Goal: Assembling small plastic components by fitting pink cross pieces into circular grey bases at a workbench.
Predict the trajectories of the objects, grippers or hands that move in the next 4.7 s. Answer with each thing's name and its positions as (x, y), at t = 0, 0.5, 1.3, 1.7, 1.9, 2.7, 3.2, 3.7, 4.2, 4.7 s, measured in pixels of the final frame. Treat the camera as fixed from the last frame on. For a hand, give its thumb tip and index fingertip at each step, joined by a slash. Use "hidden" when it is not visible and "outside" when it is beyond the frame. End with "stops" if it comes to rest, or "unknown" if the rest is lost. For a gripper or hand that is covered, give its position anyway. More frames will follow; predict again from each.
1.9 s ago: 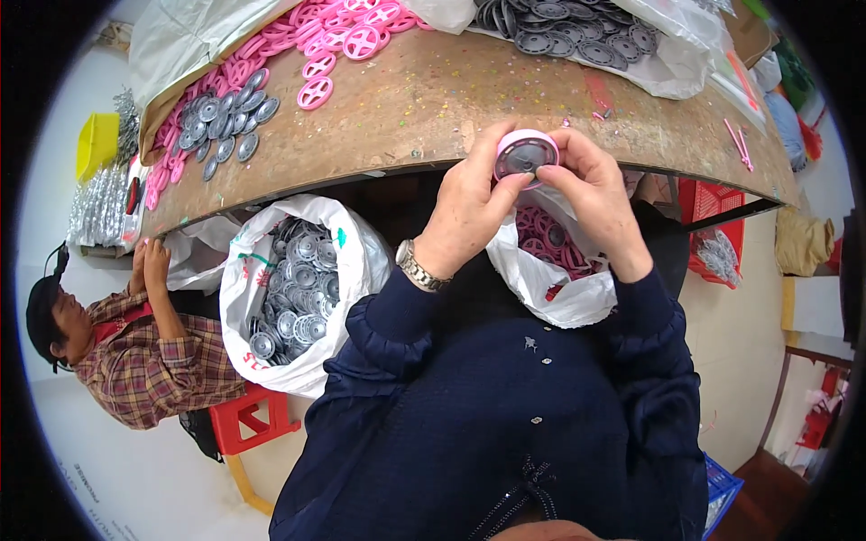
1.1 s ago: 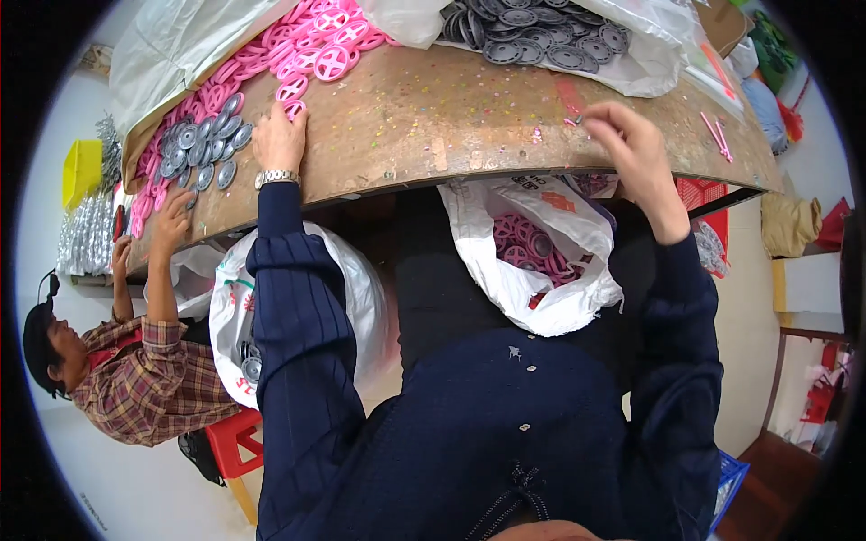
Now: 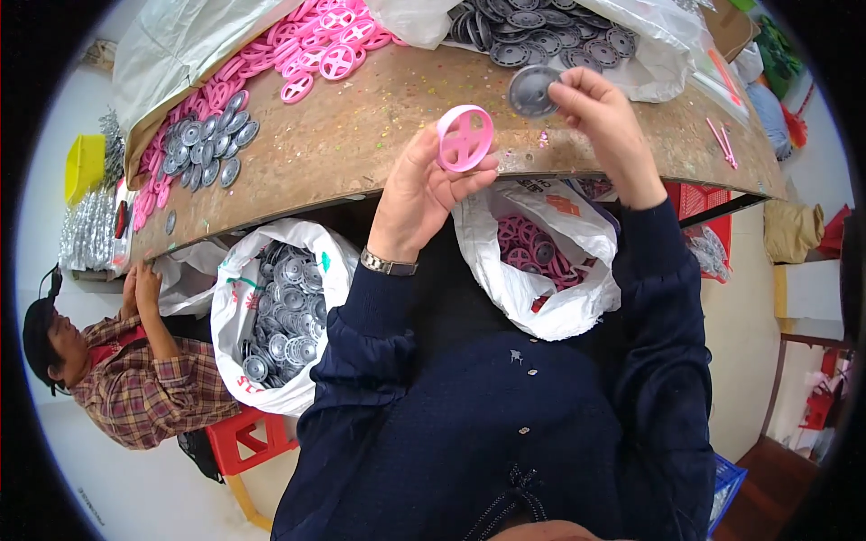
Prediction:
pink cross wheel: (464, 138) (496, 157) (508, 166) (518, 175) (516, 178) (545, 249) stops
grey round disc: (534, 92) (501, 157) (510, 178) (517, 185) (515, 183) (545, 249) stops
pink cross wheel: (338, 62) (338, 62) (338, 62) (338, 62) (338, 62) (340, 58) (349, 55) (395, 87) (401, 85) (467, 118)
grey round disc: hidden (581, 61) (581, 61) (581, 61) (581, 61) (581, 61) (581, 61) (577, 60) (571, 50) (526, 104)
left hand: (431, 132)/(458, 120) (459, 143)/(502, 138) (504, 171)/(504, 164) (514, 201)/(514, 163) (512, 200)/(511, 159) (360, 65)/(330, 49) (357, 57)/(338, 48) (399, 103)/(389, 77) (416, 93)/(395, 70) (437, 98)/(471, 100)
right hand: (552, 89)/(552, 90) (518, 148)/(525, 138) (523, 176)/(522, 163) (519, 184)/(515, 170) (521, 184)/(517, 172) (569, 242)/(570, 215) (600, 93)/(598, 88) (573, 65)/(601, 58) (578, 52)/(591, 52) (548, 105)/(547, 109)

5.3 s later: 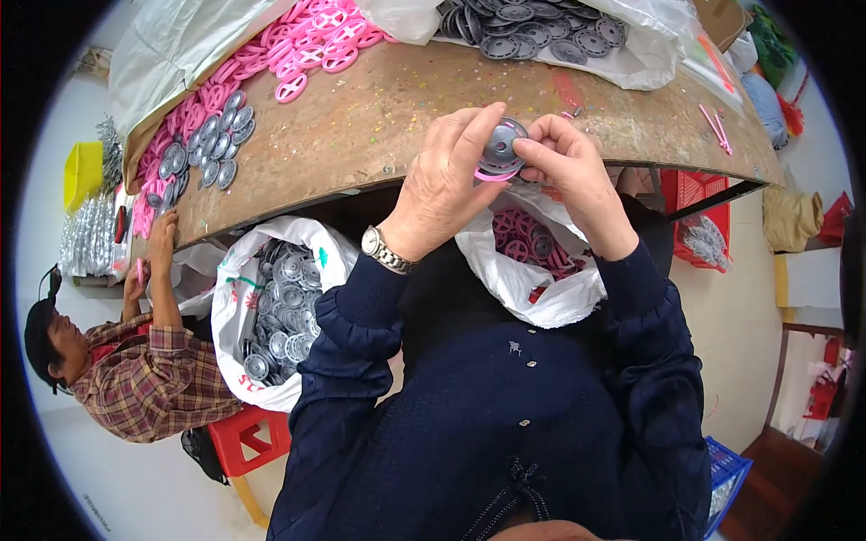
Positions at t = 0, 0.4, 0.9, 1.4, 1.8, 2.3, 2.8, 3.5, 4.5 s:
pink cross wheel: (497, 160) (499, 157) (510, 163) (511, 164) (522, 180) hidden hidden hidden hidden
grey round disc: (502, 145) (499, 151) (511, 172) (512, 168) (523, 183) hidden hidden hidden hidden
pink cross wheel: hidden hidden hidden hidden hidden hidden (363, 32) (384, 54) (483, 127)
grey round disc: (499, 47) (499, 47) (499, 47) (499, 47) (499, 47) (499, 47) (503, 47) (502, 56) (488, 133)
left hand: (498, 181)/(500, 105) (490, 160)/(492, 138) (498, 170)/(504, 158) (508, 184)/(501, 142) (518, 202)/(507, 161) (388, 92)/(380, 79) (372, 27)/(339, 20) (392, 58)/(363, 17) (462, 136)/(471, 120)
right hand: (516, 139)/(524, 142) (519, 152)/(530, 141) (523, 166)/(515, 150) (526, 165)/(521, 152) (532, 187)/(529, 166) (570, 157)/(571, 147) (508, 56)/(532, 45) (508, 59)/(525, 51) (501, 124)/(504, 104)

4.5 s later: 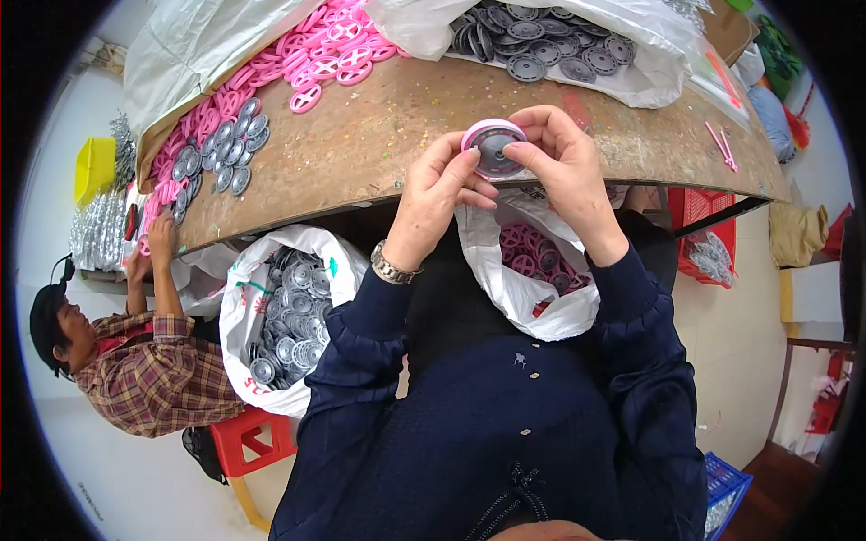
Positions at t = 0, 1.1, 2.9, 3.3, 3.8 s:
pink cross wheel: (492, 146) (515, 175) hidden hidden hidden
grey round disc: (497, 153) (514, 179) hidden hidden hidden
left hand: (472, 155)/(481, 139) (508, 186)/(508, 160) (374, 74)/(355, 61) (376, 96)/(365, 86) (393, 90)/(363, 57)
right hand: (509, 144)/(513, 125) (529, 181)/(525, 158) (564, 174)/(559, 167) (542, 75)/(550, 67) (519, 70)/(543, 59)

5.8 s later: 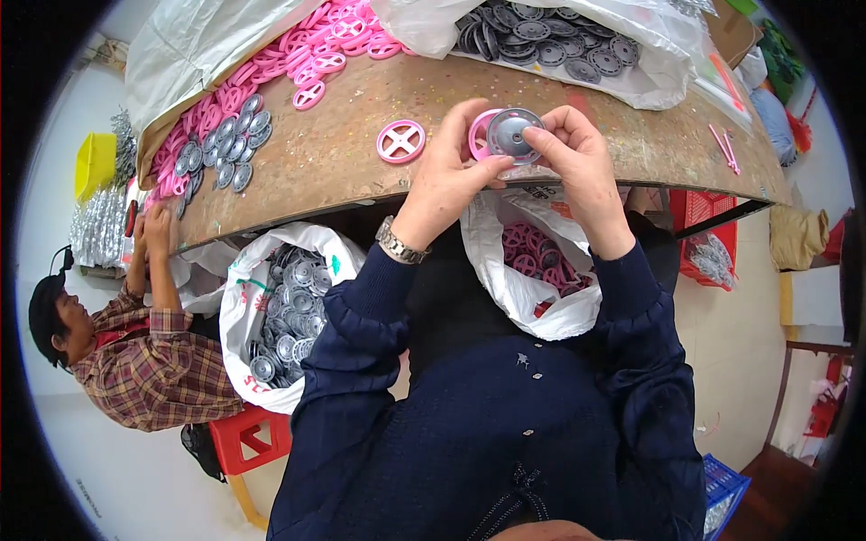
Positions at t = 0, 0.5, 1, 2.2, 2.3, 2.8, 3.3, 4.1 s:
pink cross wheel: (489, 137) (519, 156) (528, 160) (538, 200) (539, 215) (559, 269) hidden hidden
grey round disc: (516, 135) (520, 165) (529, 166) (538, 206) (539, 219) (558, 270) hidden hidden
pink cross wheel: (401, 141) (401, 141) (401, 141) (401, 141) (401, 141) (401, 141) (401, 138) (460, 137)
left hand: (504, 157)/(485, 100) (506, 165)/(511, 140) (518, 180)/(518, 148) (531, 213)/(530, 193) (534, 230)/(534, 199) (435, 138)/(392, 96) (428, 146)/(387, 106) (487, 163)/(434, 85)
right hand: (530, 128)/(535, 129) (532, 152)/(540, 130) (541, 168)/(539, 151) (548, 193)/(538, 193) (547, 206)/(541, 207) (569, 239)/(574, 230) (587, 72)/(596, 66) (575, 68)/(589, 68)

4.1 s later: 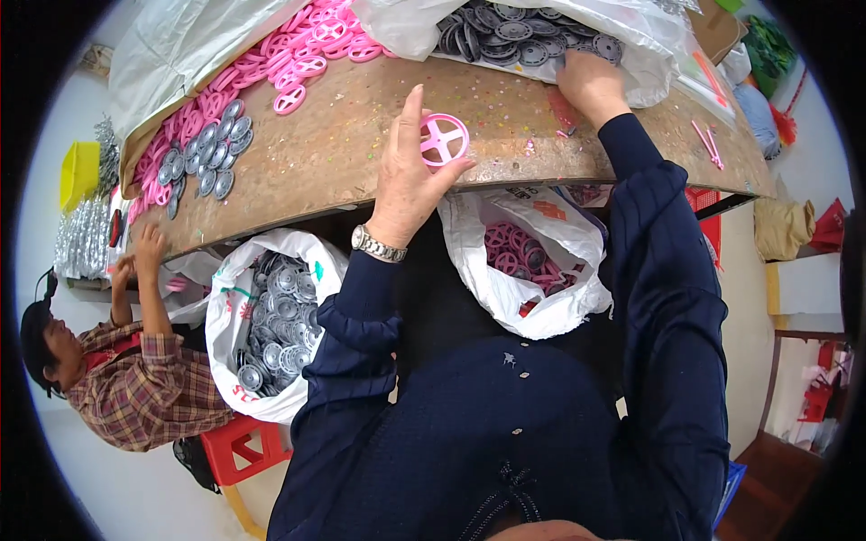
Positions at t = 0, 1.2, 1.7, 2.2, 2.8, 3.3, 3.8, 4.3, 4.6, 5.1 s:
pink cross wheel: (441, 139) (504, 172) (505, 182) (511, 190) (532, 239) hidden hidden hidden hidden hidden
grey round disc: (566, 64) (505, 172) (506, 192) (510, 198) (531, 242) hidden hidden hidden hidden hidden
grey round disc: hidden hidden hidden hidden hidden (454, 30) (453, 58) (494, 147) (509, 164) (496, 218)
grey round disc: hidden hidden hidden hidden hidden hidden (447, 43) (410, 103) stops
left hand: (469, 165)/(415, 88) (491, 173)/(491, 145) (495, 175)/(499, 169) (512, 212)/(505, 166) (488, 155)/(481, 119) (478, 48)/(456, 42) (461, 67)/(459, 71) (475, 159)/(475, 163) (459, 155)/(464, 156) (383, 56)/(370, 34)
right hand: (557, 67)/(571, 67) (516, 168)/(510, 154) (517, 186)/(514, 174) (518, 185)/(513, 182) (534, 237)/(540, 230) (528, 265)/(527, 247) (529, 265)/(526, 248) (537, 159)/(527, 139) (521, 163)/(514, 162) (510, 218)/(511, 216)

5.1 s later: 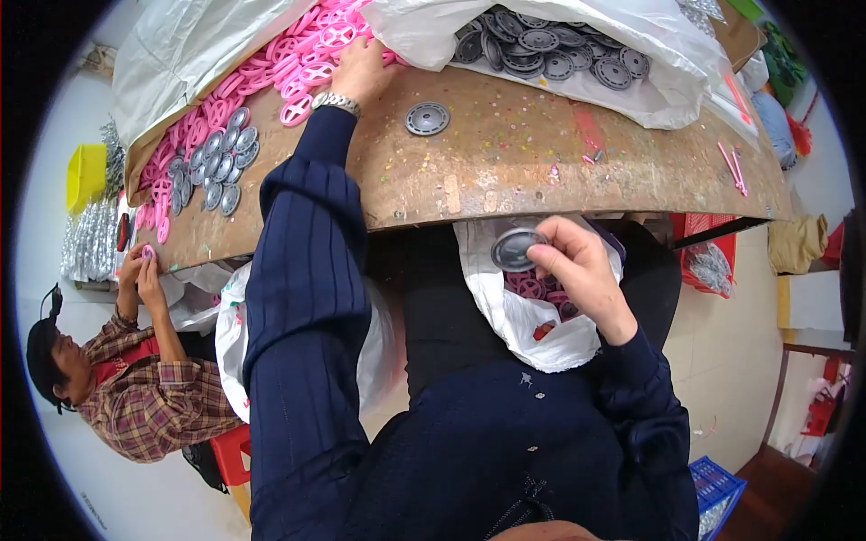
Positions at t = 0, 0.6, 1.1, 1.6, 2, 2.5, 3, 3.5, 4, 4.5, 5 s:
grey round disc: (518, 249) (523, 268) (508, 276) (516, 263) (507, 281) (512, 293) (517, 288) (535, 269) (566, 212) (541, 232) (536, 244)
pink cross wheel: hidden hidden hidden hidden hidden (391, 62) (399, 82) (398, 80) (511, 196) (536, 222) (536, 233)
small bunch of pink cross wheels: (379, 53) (390, 72) (424, 94) stops
left hand: (400, 62)/(386, 38) (383, 85)/(378, 72) (350, 17)/outside (359, 31)/(357, 24) (358, 52)/(350, 44) (365, 79)/(363, 69) (390, 106)/(384, 94) (384, 98)/(390, 93) (478, 203)/(494, 194) (510, 236)/(526, 222) (529, 254)/(528, 224)
right hand: (533, 250)/(534, 248) (534, 268)/(533, 265) (521, 274)/(520, 272) (514, 272)/(514, 269) (517, 283)/(517, 280) (522, 293)/(522, 288) (528, 290)/(527, 287) (549, 270)/(547, 265) (580, 217)/(580, 218) (555, 227)/(556, 204) (551, 238)/(552, 226)

